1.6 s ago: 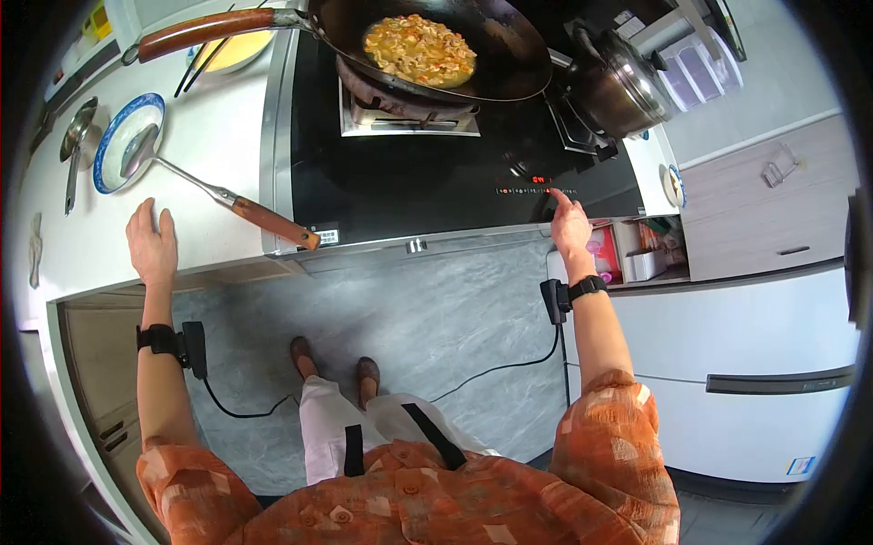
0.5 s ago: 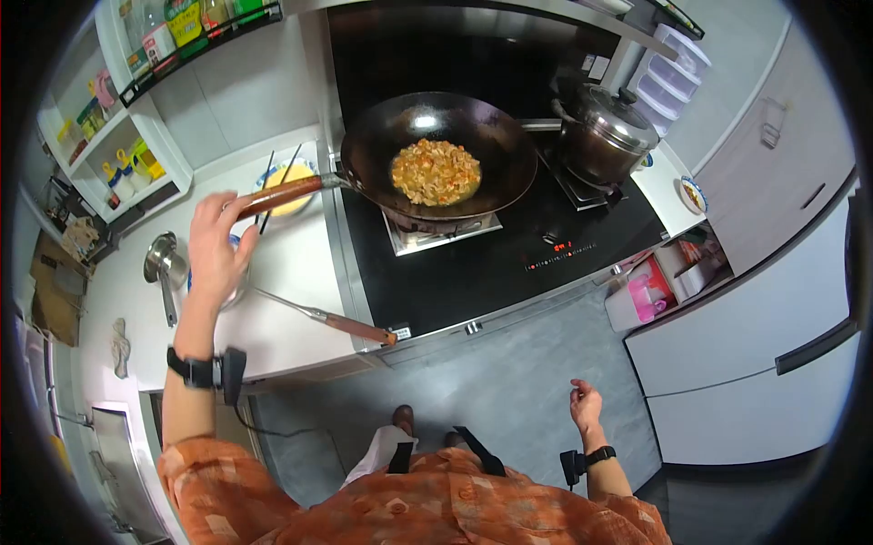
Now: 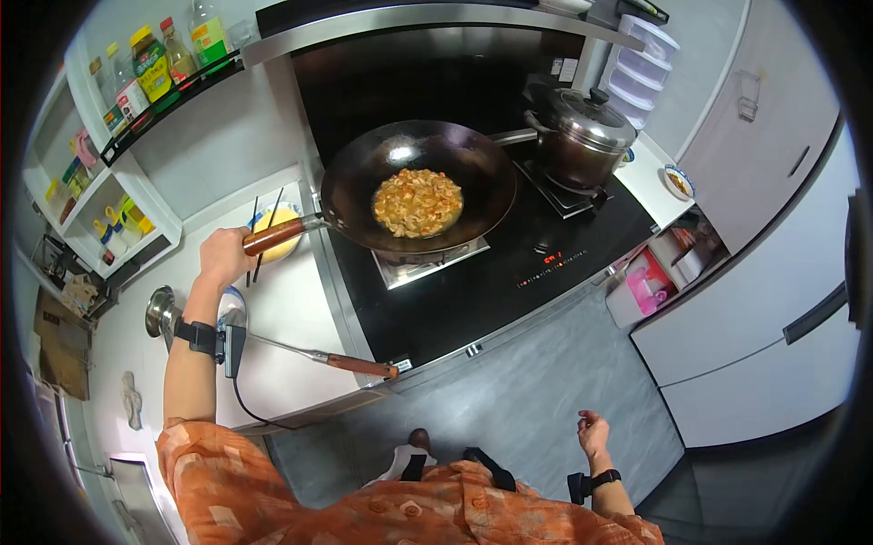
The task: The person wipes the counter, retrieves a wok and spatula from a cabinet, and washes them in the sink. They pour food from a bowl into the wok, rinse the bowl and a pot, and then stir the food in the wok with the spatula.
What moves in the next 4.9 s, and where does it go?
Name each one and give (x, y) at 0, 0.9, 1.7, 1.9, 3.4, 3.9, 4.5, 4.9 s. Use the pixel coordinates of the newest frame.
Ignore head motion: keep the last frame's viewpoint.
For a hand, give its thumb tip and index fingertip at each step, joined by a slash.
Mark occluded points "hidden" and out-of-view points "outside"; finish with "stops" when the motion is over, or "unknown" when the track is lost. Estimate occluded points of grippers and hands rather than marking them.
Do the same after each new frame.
left hand: (253, 257)/(251, 243) (270, 341)/(258, 315) (407, 508)/(401, 496) (426, 527)/(420, 515) outside outside outside outside
right hand: (584, 421)/(581, 416) (585, 416)/(580, 410) (610, 466)/(605, 462) (612, 492)/(607, 488) (613, 540)/(606, 538) outside outside outside

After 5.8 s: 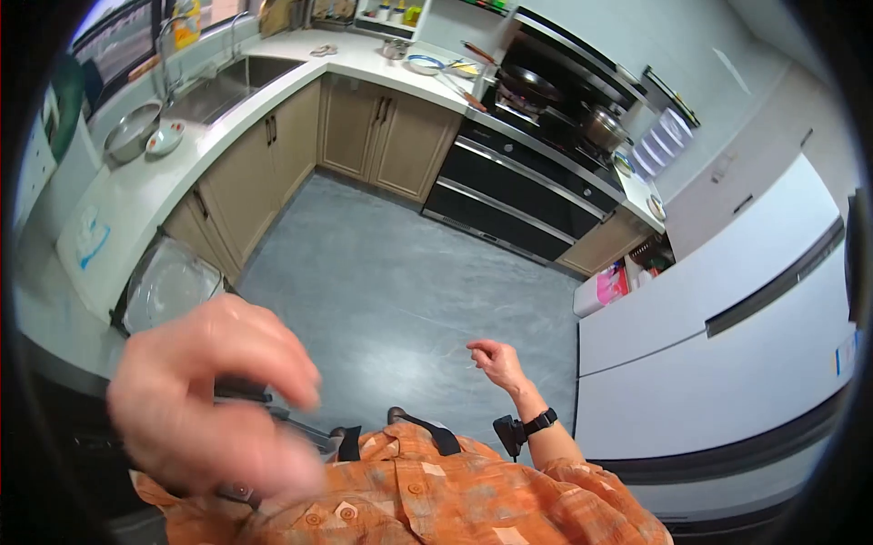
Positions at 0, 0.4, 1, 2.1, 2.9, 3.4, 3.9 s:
left hand: (280, 424)/(312, 413) (149, 516)/(167, 505) unknown
right hand: (475, 353)/(470, 348) (482, 358)/(476, 355) (467, 362)/(461, 358) (445, 382)/(441, 377) (409, 394)/(405, 391) (380, 421)/(376, 418) (328, 491)/(326, 487)

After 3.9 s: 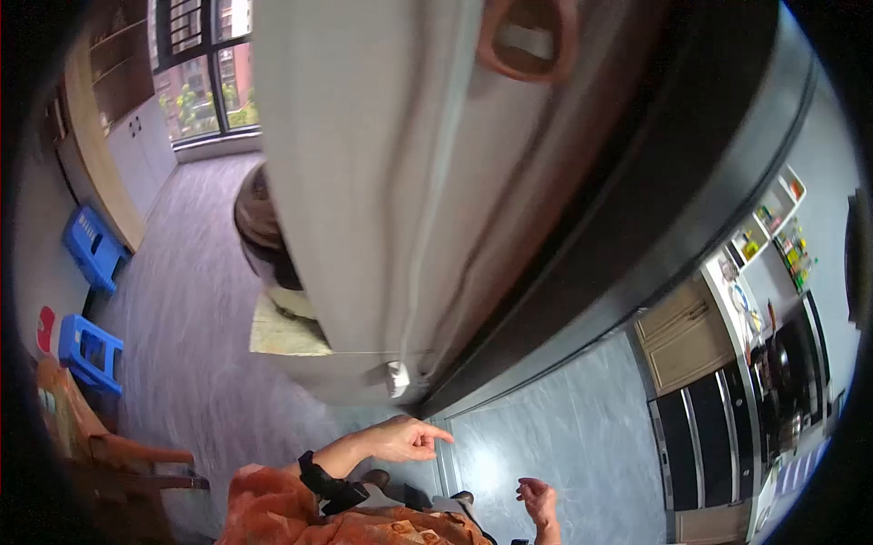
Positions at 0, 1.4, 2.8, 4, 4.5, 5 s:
left hand: (435, 458)/(452, 443) outside unknown
right hand: (524, 486)/(521, 483) outside unknown

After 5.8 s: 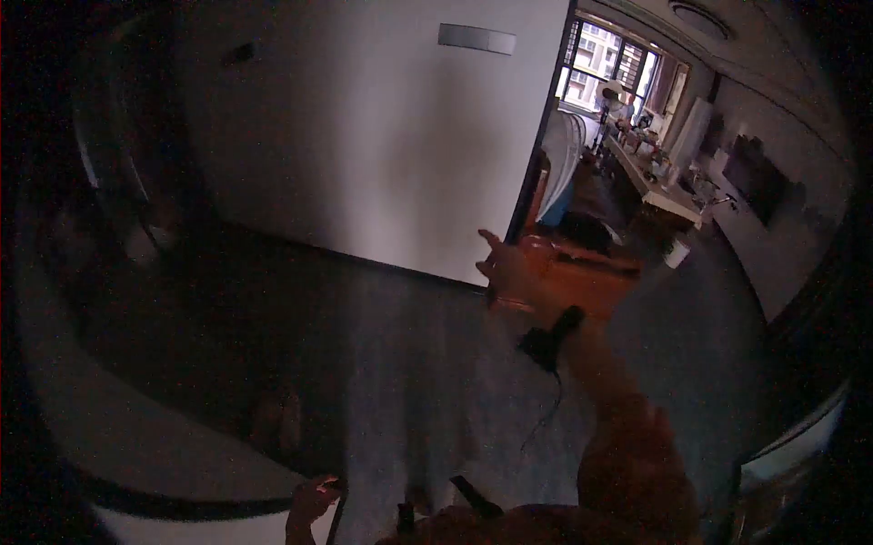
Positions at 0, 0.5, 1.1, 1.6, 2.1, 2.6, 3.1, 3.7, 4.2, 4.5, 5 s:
left hand: (334, 492)/(333, 481) (358, 431)/(352, 433) (401, 367)/(387, 366) (481, 498)/(464, 504) outside outside unknown
right hand: (479, 277)/(476, 240) (449, 92)/(451, 72) (448, 69)/(446, 57) (404, 305)/(388, 309) (373, 500)/(364, 504) outside unknown

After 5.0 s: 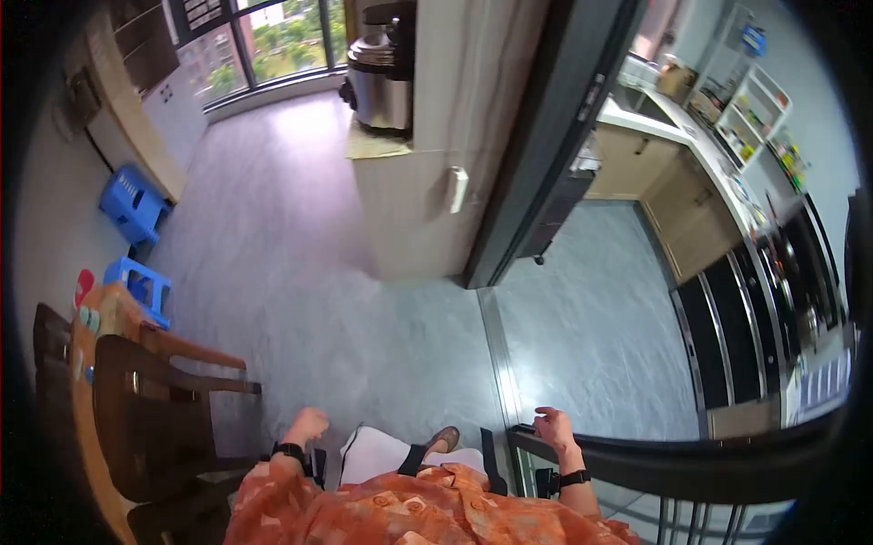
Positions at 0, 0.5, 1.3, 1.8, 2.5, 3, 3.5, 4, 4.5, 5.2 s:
left hand: (322, 427)/(325, 423) (291, 348)/(294, 343) (237, 271)/(242, 269) (239, 234)/(242, 236) (240, 227)/(236, 232) (241, 228)/(243, 230) (304, 249)/(310, 251) (369, 253)/(373, 256) (456, 267)/(459, 271) (585, 269)/(585, 270)
right hand: (537, 421)/(537, 413) (468, 390)/(472, 386) (344, 236)/(349, 237) (306, 226)/(314, 228) (285, 227)/(295, 231) (304, 241)/(312, 244) (375, 349)/(384, 349) (419, 376)/(425, 379) (508, 378)/(508, 382) (652, 357)/(649, 358)

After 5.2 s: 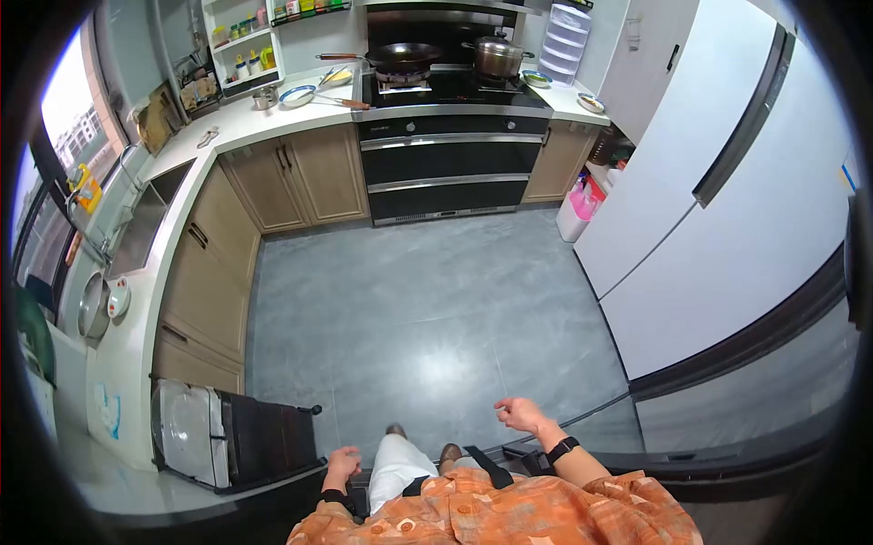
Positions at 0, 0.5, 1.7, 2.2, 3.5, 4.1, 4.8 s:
metal ladle with wooden handle: (331, 99) (331, 99) (330, 101) (326, 106) (427, 44) (419, 46) (417, 43)
left hand: (359, 459)/(357, 451) (320, 348)/(323, 350) (306, 127)/(307, 126) (319, 108)/(321, 104) stops
right hand: (499, 415)/(496, 409) (485, 319)/(484, 316) (361, 99)/(355, 99) (349, 99)/(340, 92) (431, 32)/(434, 33) (421, 36)/(422, 36) (420, 35)/(421, 33)

